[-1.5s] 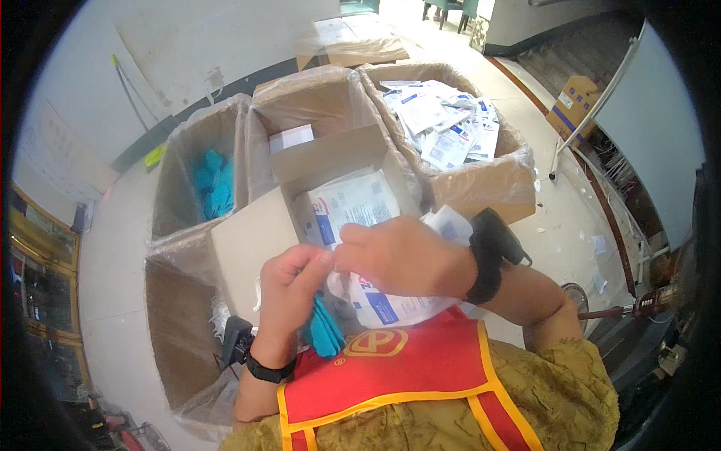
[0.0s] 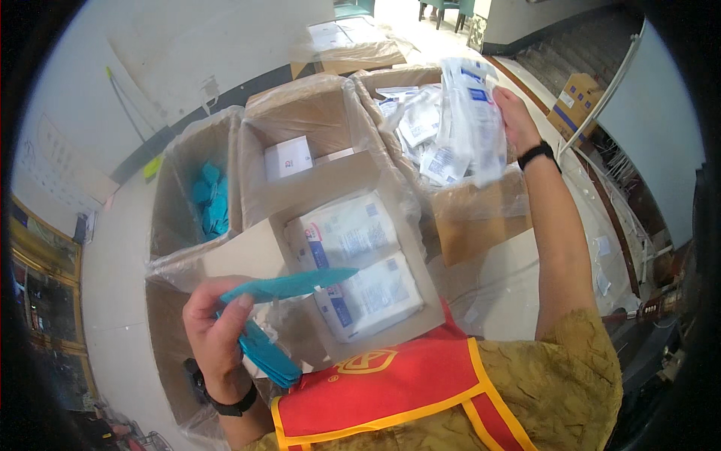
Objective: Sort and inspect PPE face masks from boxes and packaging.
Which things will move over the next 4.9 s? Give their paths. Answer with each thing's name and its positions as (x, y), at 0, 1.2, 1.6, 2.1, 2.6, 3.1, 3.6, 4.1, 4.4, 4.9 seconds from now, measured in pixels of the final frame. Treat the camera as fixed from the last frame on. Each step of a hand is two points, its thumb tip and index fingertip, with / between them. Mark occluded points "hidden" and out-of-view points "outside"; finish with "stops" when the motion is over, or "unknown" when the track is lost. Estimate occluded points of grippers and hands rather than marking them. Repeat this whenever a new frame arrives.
stack of teal face masks: (268, 355) (275, 315) (279, 318) (304, 339) (324, 343) (282, 329) (328, 341) (282, 318) (265, 323) (305, 386)
white and blue mask packet: (471, 118) (424, 151) stops
white and blue mask packet: (346, 231) (346, 231) (347, 234) (328, 283) (338, 312) (341, 320) (361, 323) (360, 270) (355, 323) (362, 356)
teal folded face mask: hidden hidden hidden hidden hidden hidden hidden (346, 281) (341, 285) (333, 290)
left hand: (244, 300)/(242, 289) (206, 254)/(219, 272) (215, 258)/(226, 278) (302, 277)/(298, 260) (302, 271)/(306, 275) (253, 261)/(255, 263) (323, 292)/(321, 289) (248, 243)/(256, 246) (248, 260)/(241, 247) (340, 337)/(344, 299)
right hand: (492, 87)/(484, 87) (348, 266)/(338, 257) (343, 223)/(329, 207) (338, 266)/(332, 256) (342, 295)/(335, 292) (388, 303)/(374, 297) (351, 296)/(346, 285) (371, 372)/(359, 365) (382, 278)/(368, 277) (337, 330)/(328, 321)

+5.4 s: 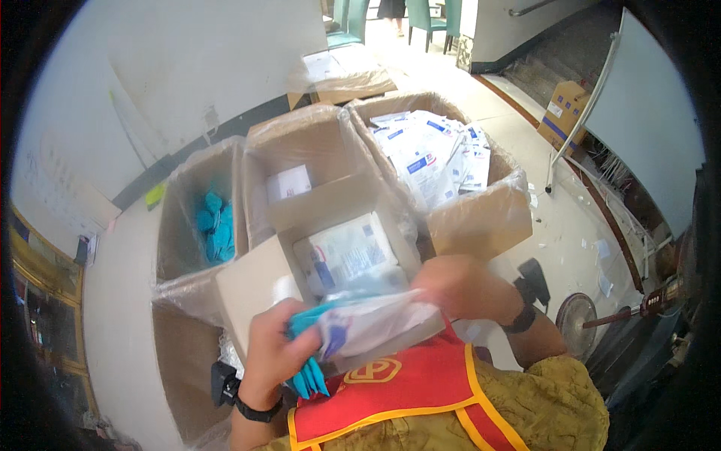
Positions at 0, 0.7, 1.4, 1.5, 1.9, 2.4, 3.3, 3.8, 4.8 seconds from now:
stack of teal face masks: (308, 378) (299, 336) (275, 328) (282, 332) (266, 333) (288, 297) (359, 335) (304, 252) (193, 231)
white and blue mask packet: (377, 320) (424, 175) stops
teal folded face mask: (332, 310) (305, 254) (267, 248) (289, 252) (364, 170) hidden hidden hidden hidden
teal folded face mask: hidden hidden (353, 343) (339, 324) (314, 204) hidden hidden hidden hidden
left hand: (322, 332)/(313, 321) (279, 265)/(272, 260) (221, 253)/(226, 257) (243, 256)/(245, 259) (192, 252)/(214, 249) (208, 236)/(239, 224) (333, 322)/(323, 300) (309, 292)/(307, 231) (166, 254)/(193, 231)
right hand: (421, 310)/(420, 291) (452, 125)/(449, 125) (386, 324)/(380, 312) (375, 290)/(375, 278) (394, 173)/(394, 167) (323, 303)/(317, 295) (383, 341)/(362, 293) (334, 265)/(300, 190) (369, 269)/(359, 260)

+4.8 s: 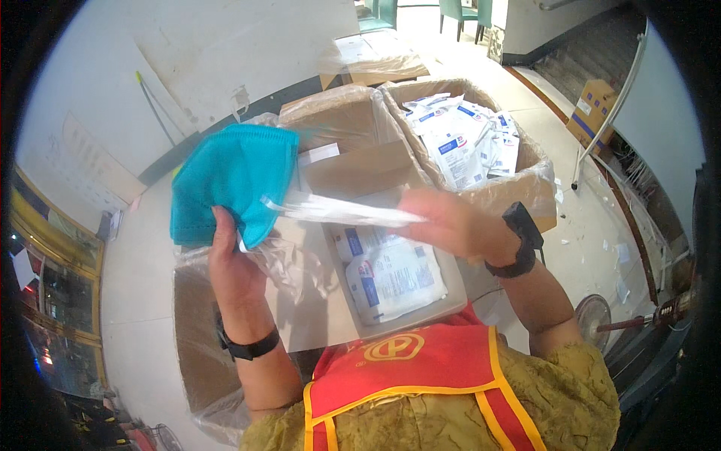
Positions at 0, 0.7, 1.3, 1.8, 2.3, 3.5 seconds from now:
stack of teal face masks: (233, 184) (268, 327) (383, 328) (384, 328) (390, 332) (398, 340)
left hand: (201, 207)/(231, 189) (263, 304)/(320, 325) (352, 331)/(385, 297) (351, 335)/(370, 302) (351, 339)/(375, 307) (359, 332)/(384, 307)
right hand: (403, 231)/(393, 223) (386, 297)/(375, 290) (389, 286)/(390, 276) (400, 288)/(393, 277) (399, 306)/(383, 295) (404, 306)/(394, 292)

